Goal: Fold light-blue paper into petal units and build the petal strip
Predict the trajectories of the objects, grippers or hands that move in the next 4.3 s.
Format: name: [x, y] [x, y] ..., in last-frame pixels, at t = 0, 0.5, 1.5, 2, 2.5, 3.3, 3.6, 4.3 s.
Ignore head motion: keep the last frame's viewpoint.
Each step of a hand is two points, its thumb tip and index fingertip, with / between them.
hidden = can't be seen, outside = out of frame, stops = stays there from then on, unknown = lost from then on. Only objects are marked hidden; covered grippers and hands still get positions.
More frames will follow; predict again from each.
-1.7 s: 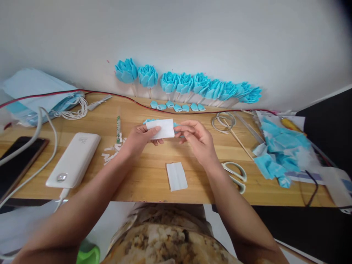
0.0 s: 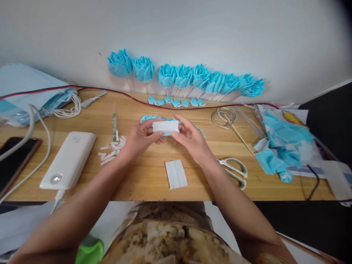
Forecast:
light-blue and white paper piece (petal): [166, 128] [169, 124] [164, 127] [165, 126] [168, 126] [170, 133] [171, 141] [171, 141]
left hand: [167, 132]/[165, 121] [168, 130]/[170, 128] [167, 133]/[161, 139] [166, 132]/[162, 140] [169, 133]/[164, 141] [168, 134]/[163, 142] [168, 138]/[165, 145] [170, 140]/[164, 147]
right hand: [172, 132]/[173, 115] [173, 131]/[173, 116] [170, 137]/[165, 139] [170, 134]/[171, 135] [172, 133]/[170, 122] [170, 134]/[170, 124] [171, 135]/[171, 133] [171, 134]/[168, 129]

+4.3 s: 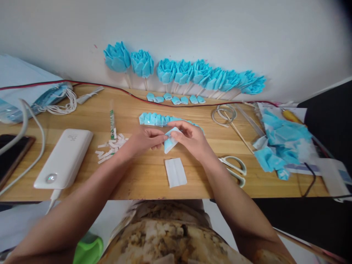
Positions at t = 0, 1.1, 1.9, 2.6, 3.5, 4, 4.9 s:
light-blue and white paper piece (petal): [171, 139] [168, 138] [168, 133] [170, 133] [171, 133] [169, 131] [164, 125]
left hand: [170, 138]/[164, 145] [169, 132]/[162, 142] [166, 130]/[163, 136] [167, 128]/[162, 134] [169, 134]/[161, 141] [169, 130]/[160, 140] [169, 131]/[159, 136]
right hand: [171, 132]/[168, 127] [174, 133]/[166, 133] [167, 132]/[168, 138] [169, 132]/[174, 138] [180, 121]/[177, 126] [168, 132]/[175, 139] [168, 134]/[167, 135]

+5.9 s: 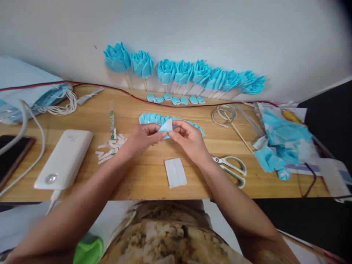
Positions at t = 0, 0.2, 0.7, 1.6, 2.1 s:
light-blue and white paper piece (petal): [167, 128] [166, 132] [167, 138] [165, 132] [165, 133]
left hand: [168, 134]/[161, 139] [167, 136]/[159, 141] [170, 141]/[160, 144] [173, 136]/[162, 139] [169, 134]/[161, 138]
right hand: [168, 132]/[167, 125] [171, 130]/[167, 127] [170, 133]/[167, 134] [174, 133]/[160, 129] [175, 127]/[169, 132]

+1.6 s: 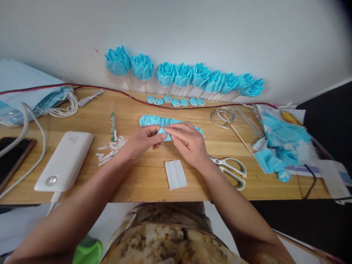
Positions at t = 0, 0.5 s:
right hand: [174, 135]/[160, 131] [175, 129]/[169, 134]

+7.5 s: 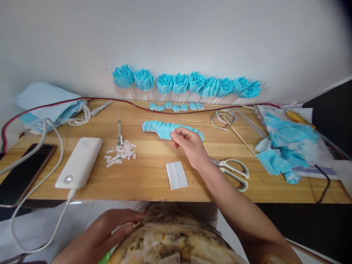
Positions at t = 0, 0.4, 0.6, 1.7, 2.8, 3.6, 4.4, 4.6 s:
light-blue and white paper piece (petal): [165, 133] [163, 135] [167, 135] [164, 131] [169, 140] [169, 140] [171, 142] [173, 142]
left hand: [132, 222]/[143, 214] [163, 140]/[160, 132] [166, 136]/[162, 138] [165, 134]/[162, 136] [172, 140]/[166, 145] [171, 140]/[169, 143] [173, 144]/[169, 147] [173, 142]/[170, 147]
right hand: [171, 133]/[173, 140] [170, 136]/[171, 143] [171, 135]/[171, 140] [213, 156]/[208, 156] [181, 137]/[176, 139] [177, 141]/[172, 144] [177, 141]/[172, 133] [177, 142]/[172, 132]

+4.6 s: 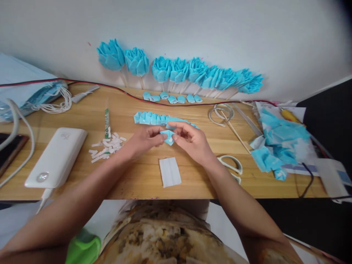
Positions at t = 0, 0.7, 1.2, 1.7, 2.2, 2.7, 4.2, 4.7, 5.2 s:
light-blue and white paper piece (petal): [168, 136] [168, 133] [164, 129] [167, 131] stops
right hand: [172, 136]/[167, 126] [173, 134]/[168, 123] [202, 127]/[195, 117] [200, 152]/[199, 153] [205, 150]/[201, 151] [205, 153]/[203, 156] [203, 153]/[200, 156] [181, 132]/[173, 132] [180, 136]/[172, 135]

